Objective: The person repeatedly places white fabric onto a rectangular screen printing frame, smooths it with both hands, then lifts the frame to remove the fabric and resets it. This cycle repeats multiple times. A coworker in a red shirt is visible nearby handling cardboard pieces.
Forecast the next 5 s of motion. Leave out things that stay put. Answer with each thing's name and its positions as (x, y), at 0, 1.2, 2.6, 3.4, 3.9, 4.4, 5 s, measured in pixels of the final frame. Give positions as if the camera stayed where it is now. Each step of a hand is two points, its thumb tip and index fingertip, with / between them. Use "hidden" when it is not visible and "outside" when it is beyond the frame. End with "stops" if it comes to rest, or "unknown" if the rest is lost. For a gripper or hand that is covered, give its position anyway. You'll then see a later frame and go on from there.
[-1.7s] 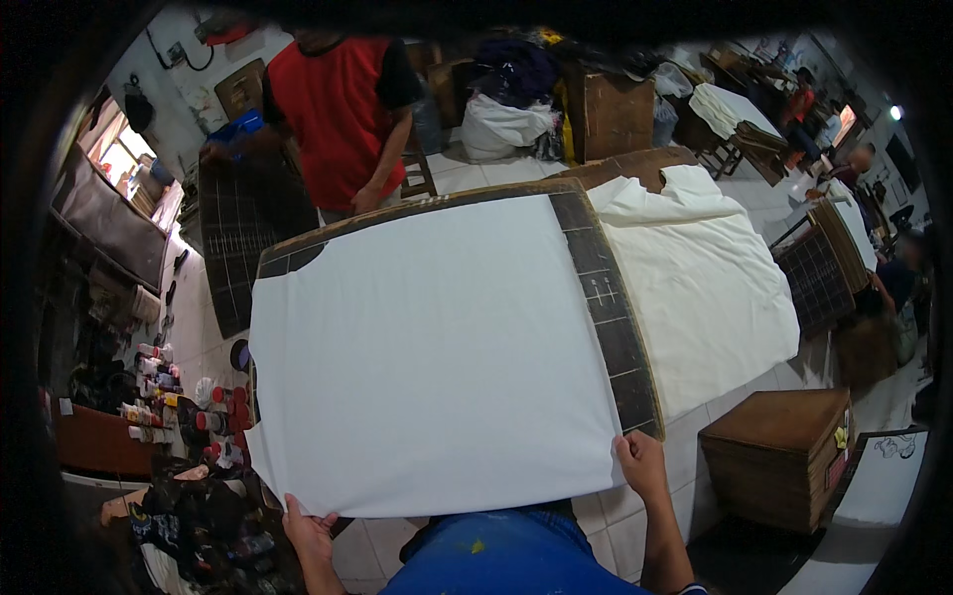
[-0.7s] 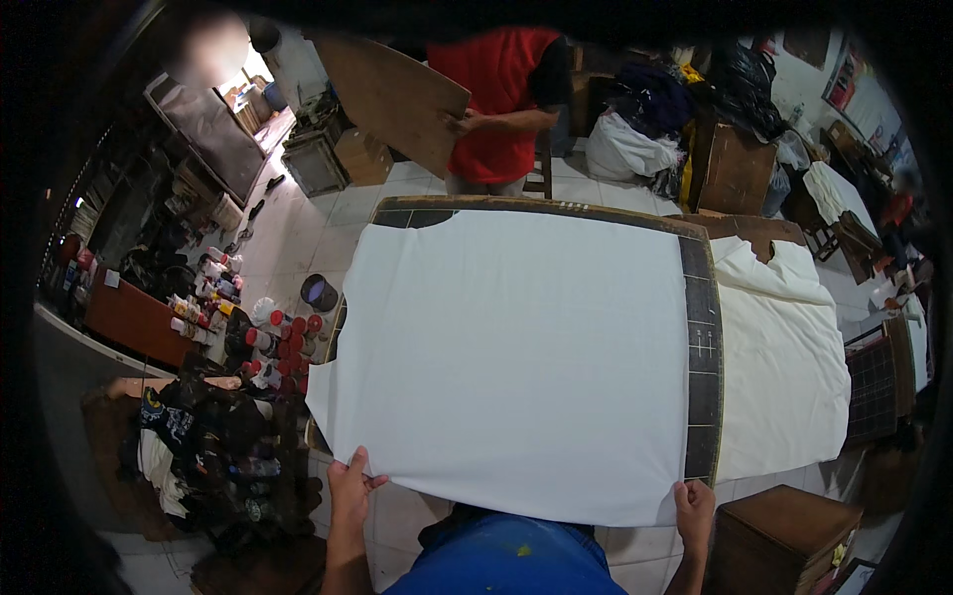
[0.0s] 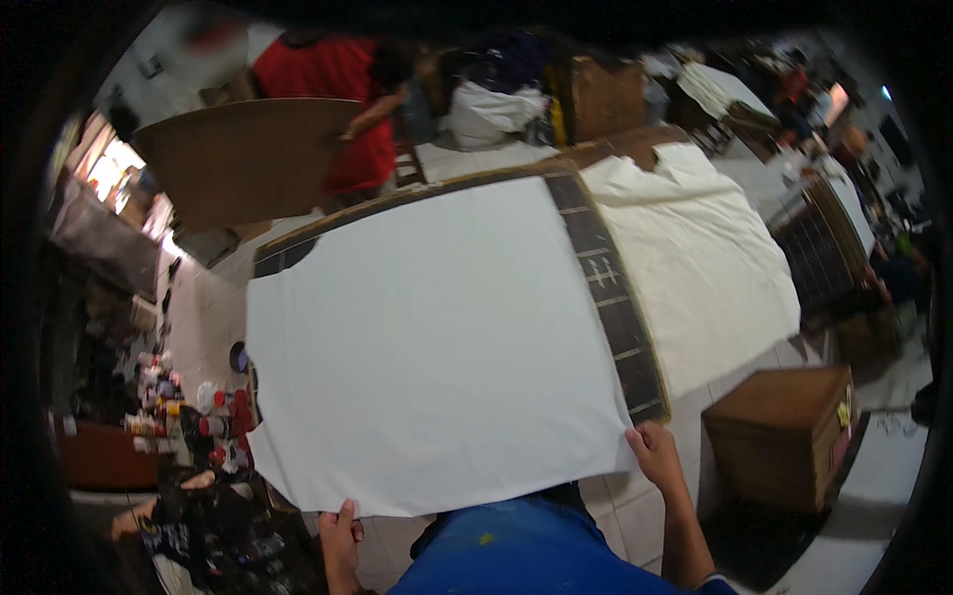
left hand: (347, 500)/(350, 500) (383, 487)/(380, 484) (444, 420)/(428, 388) (447, 349)/(436, 322) (475, 255)/(465, 237) (476, 253)/(466, 242) (432, 257)/(415, 239)
right hand: (627, 431)/(634, 440) (583, 384)/(605, 347) (540, 257)/(572, 229) (506, 226)/(512, 198) (496, 240)/(495, 223) (494, 247)/(481, 223) (444, 259)/(430, 222)

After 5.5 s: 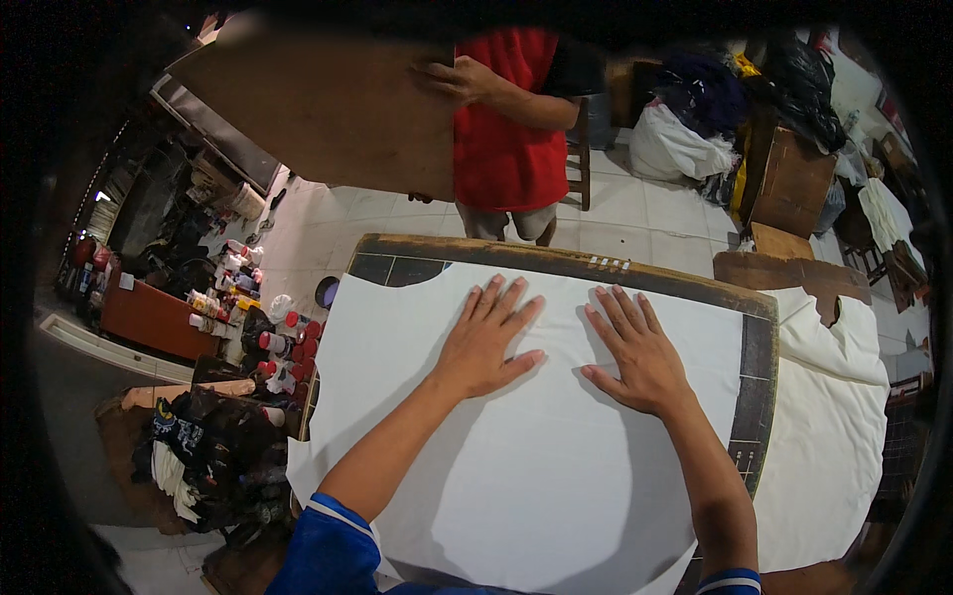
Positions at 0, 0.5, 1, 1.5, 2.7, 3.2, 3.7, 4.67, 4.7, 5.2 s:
white fabric shirt panel: (529, 416) (529, 416) (529, 416) (529, 416) (518, 396) (506, 407) (520, 416) stops
left hand: (536, 354)/(534, 297) (515, 321)/(521, 271) (607, 429)/(630, 381) (544, 537)/(571, 501) (311, 442)/(314, 437) (298, 456)/(295, 444) (322, 489)/(306, 469) outside outside outside
right hand: (586, 368)/(591, 306) (546, 406)/(558, 341) (695, 392)/(734, 362) (570, 541)/(607, 510) (395, 479)/(396, 433) (338, 474)/(328, 433) (413, 477)/(414, 437) (695, 571)/(701, 560) (702, 566)/(708, 554) (819, 533)/(818, 529)

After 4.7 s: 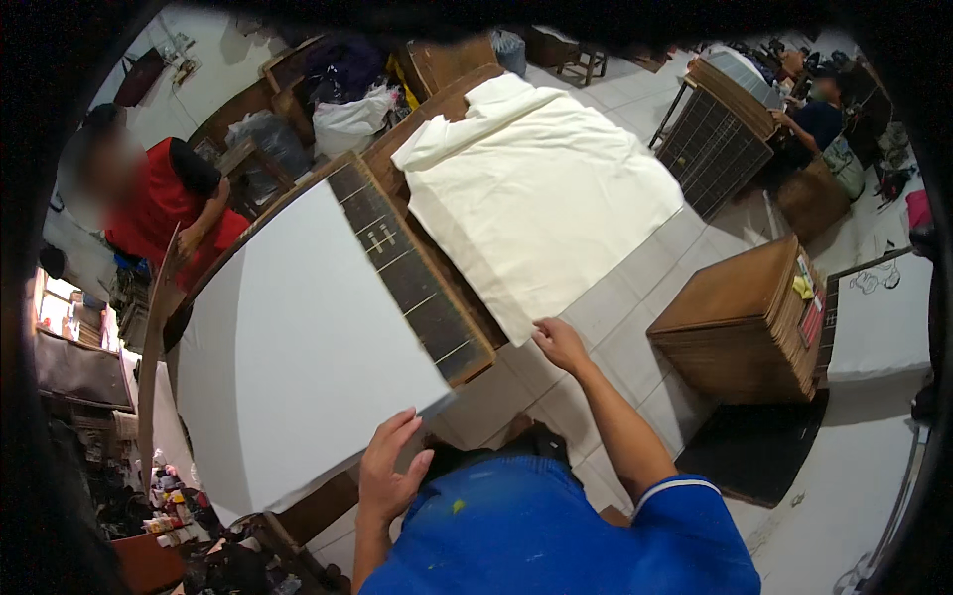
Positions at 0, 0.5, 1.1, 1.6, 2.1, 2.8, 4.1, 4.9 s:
white fabric shirt panel: (539, 204) (539, 204) (542, 193) (546, 188) (537, 176) (492, 398) (369, 508) (379, 500)
left hand: (417, 450)/(405, 421) (429, 377)/(420, 354) (506, 285)/(498, 276) (525, 281)/(511, 268) (474, 289)/(475, 272) (666, 449)/(698, 381) (293, 571)/(282, 562) (298, 589)/(283, 580)
right hand: (534, 334)/(535, 324) (623, 216)/(623, 216) (648, 160)/(651, 161) (662, 188)/(663, 182) (578, 96)/(570, 93) (766, 447)/(779, 412) (512, 391)/(508, 389) (487, 339)/(466, 345)

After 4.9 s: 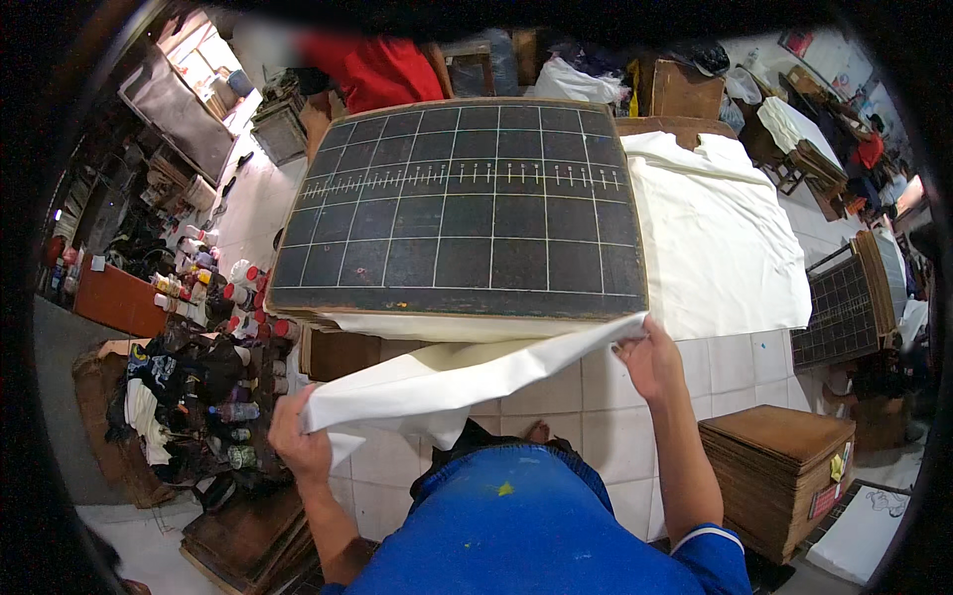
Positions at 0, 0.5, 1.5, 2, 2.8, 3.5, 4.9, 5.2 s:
white fabric shirt panel: (469, 379) (375, 208) (354, 10) (411, 156) (436, 172) (410, 37) (452, 173) (452, 185)
left hand: (314, 406)/(308, 387) (151, 269)/(151, 246) (173, 70)/(176, 57) (294, 238)/(296, 235) (319, 247)/(323, 253) (272, 44)/(276, 47) (296, 250)/(305, 256) (285, 271)/(298, 277)
right hand: (647, 314)/(626, 308) (871, 182)/(871, 173) outside (634, 217)/(639, 219) (604, 233)/(603, 233) outside (599, 234)/(610, 256) (601, 254)/(607, 273)

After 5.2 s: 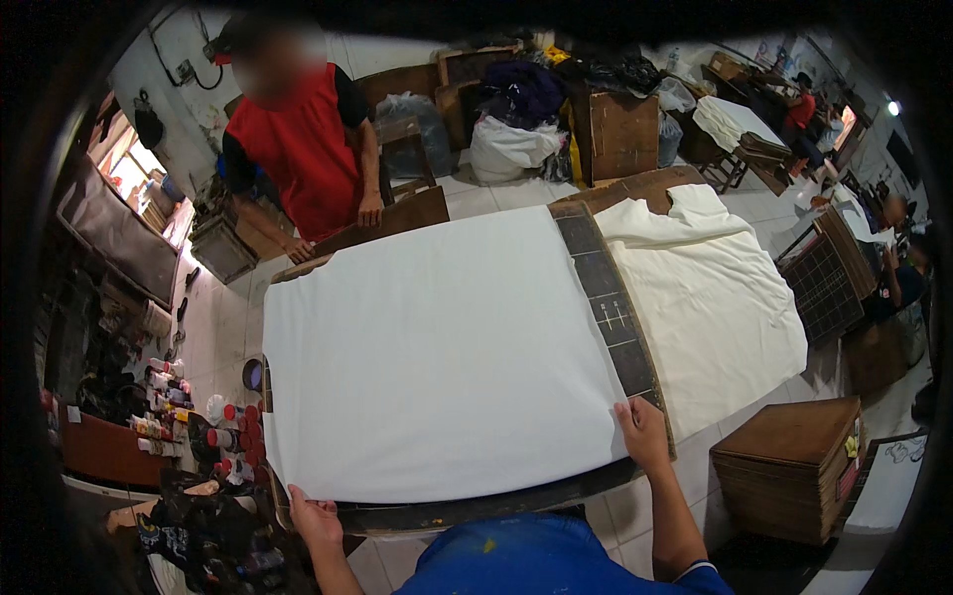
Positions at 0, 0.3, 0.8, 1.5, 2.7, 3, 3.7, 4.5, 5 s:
white fabric shirt panel: (439, 361) (441, 368) (442, 377) (441, 383) (437, 390) (444, 387) (449, 384) (447, 374) (444, 377)
left hand: (285, 481)/(299, 478) (285, 494)/(298, 488) (288, 509)/(302, 504) (291, 515)/(306, 511) (321, 513)/(328, 513) (327, 513)/(335, 517) (371, 537)/(373, 541) (414, 508)/(408, 499) (446, 458)/(431, 424)
right hand: (618, 403)/(626, 416) (621, 421)/(628, 434) (623, 443)/(634, 456) (623, 452)/(633, 463) (628, 448)/(637, 460) (630, 467)/(636, 478) (630, 474)/(634, 484) (599, 423)/(621, 388) (474, 458)/(472, 418)

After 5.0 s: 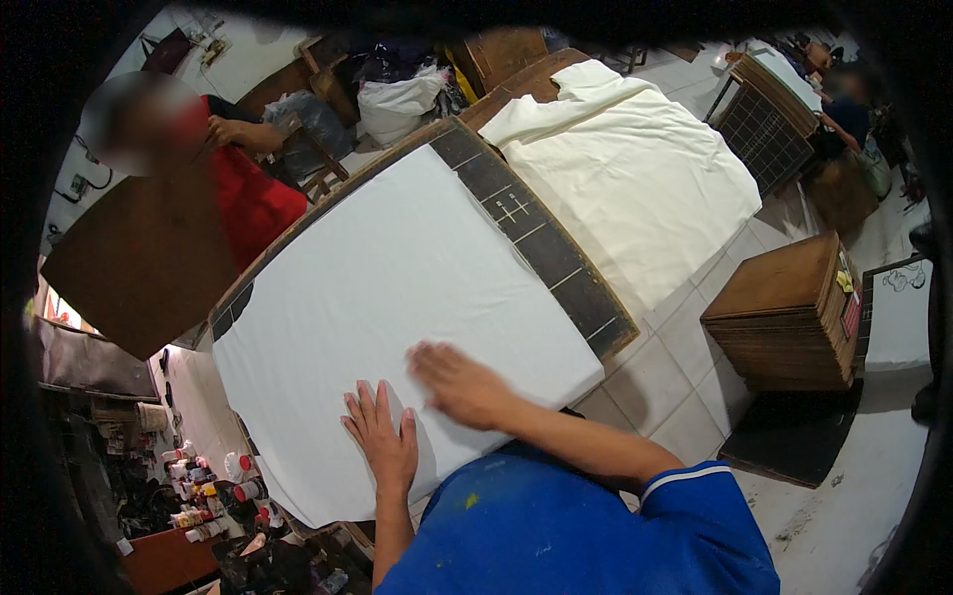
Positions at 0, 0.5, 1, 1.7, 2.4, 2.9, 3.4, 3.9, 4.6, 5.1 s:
left hand: (406, 414)/(379, 385) (410, 416)/(383, 388) (416, 419)/(389, 392) (426, 427)/(402, 404) (433, 433)/(409, 410) (436, 431)/(411, 409) (437, 434)/(412, 413) (436, 433)/(412, 410) (433, 432)/(409, 409) (427, 433)/(402, 413)
right hand: (432, 403)/(413, 365) (407, 395)/(388, 351) (426, 315)/(419, 273) (428, 288)/(398, 275) (353, 264)/(328, 247) (336, 264)/(314, 247) (316, 284)/(298, 263) (362, 242)/(353, 208) (332, 267)/(327, 227) (393, 209)/(401, 167)

